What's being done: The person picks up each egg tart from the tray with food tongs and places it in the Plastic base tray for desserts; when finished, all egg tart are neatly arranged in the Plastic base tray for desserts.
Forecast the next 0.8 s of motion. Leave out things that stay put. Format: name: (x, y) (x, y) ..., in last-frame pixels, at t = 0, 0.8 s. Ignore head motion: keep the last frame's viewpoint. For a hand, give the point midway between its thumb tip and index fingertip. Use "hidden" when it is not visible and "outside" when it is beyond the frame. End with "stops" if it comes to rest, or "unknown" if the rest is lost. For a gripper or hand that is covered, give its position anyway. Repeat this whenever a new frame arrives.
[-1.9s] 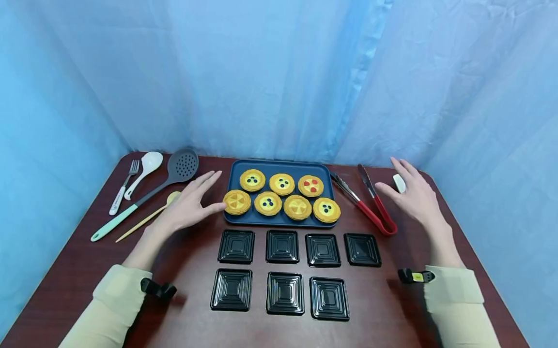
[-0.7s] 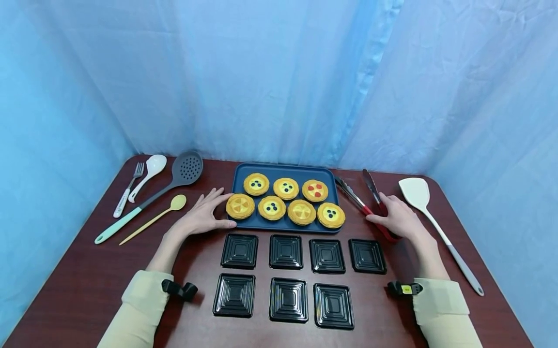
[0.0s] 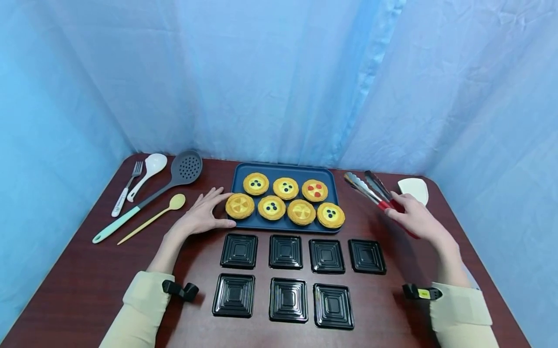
red-handled metal tongs: (384, 201) (348, 175)
right hand: (390, 199) (344, 179)

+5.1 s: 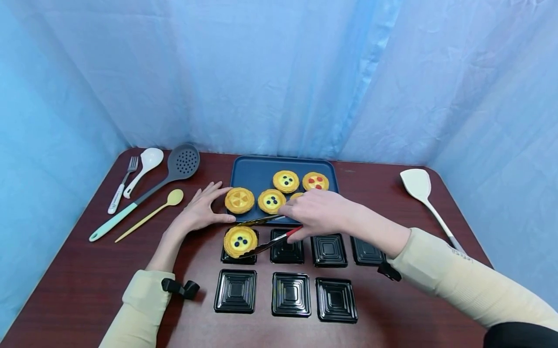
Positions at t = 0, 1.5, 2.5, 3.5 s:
red-handled metal tongs: (286, 225) (285, 226) (286, 226) (288, 186)
right hand: (290, 229) (288, 229) (288, 229) (290, 189)

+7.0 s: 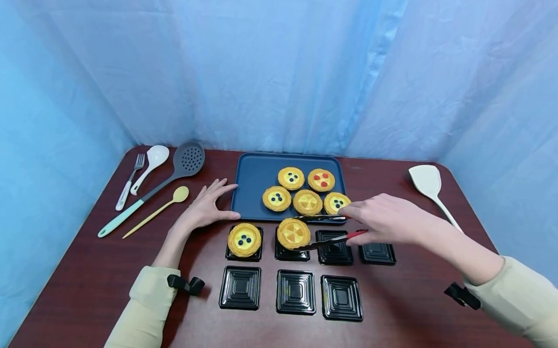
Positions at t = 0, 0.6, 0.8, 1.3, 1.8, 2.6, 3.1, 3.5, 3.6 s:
red-handled metal tongs: (345, 227) (344, 229) (344, 229) (344, 229) (343, 229) (343, 229) (345, 223) (327, 188) (323, 187)
right hand: (350, 232) (348, 233) (348, 233) (348, 232) (347, 232) (348, 232) (348, 224) (330, 195) (324, 192)

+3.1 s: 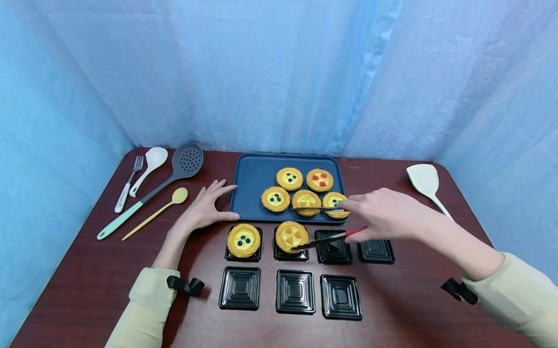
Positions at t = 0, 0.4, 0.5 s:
red-handled metal tongs: (344, 222) (326, 188) (321, 187)
right hand: (346, 224) (329, 195) (323, 192)

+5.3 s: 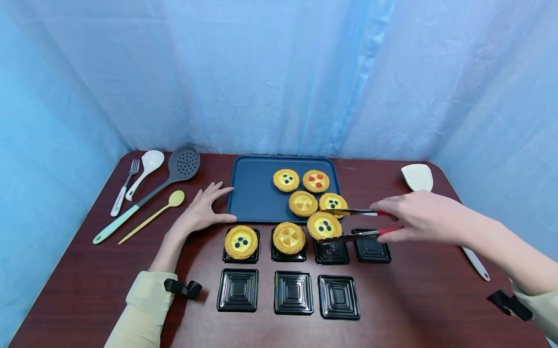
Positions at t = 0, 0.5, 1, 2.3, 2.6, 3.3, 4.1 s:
red-handled metal tongs: hidden (386, 235) (384, 236) (381, 237) (381, 237) (381, 237) (336, 168)

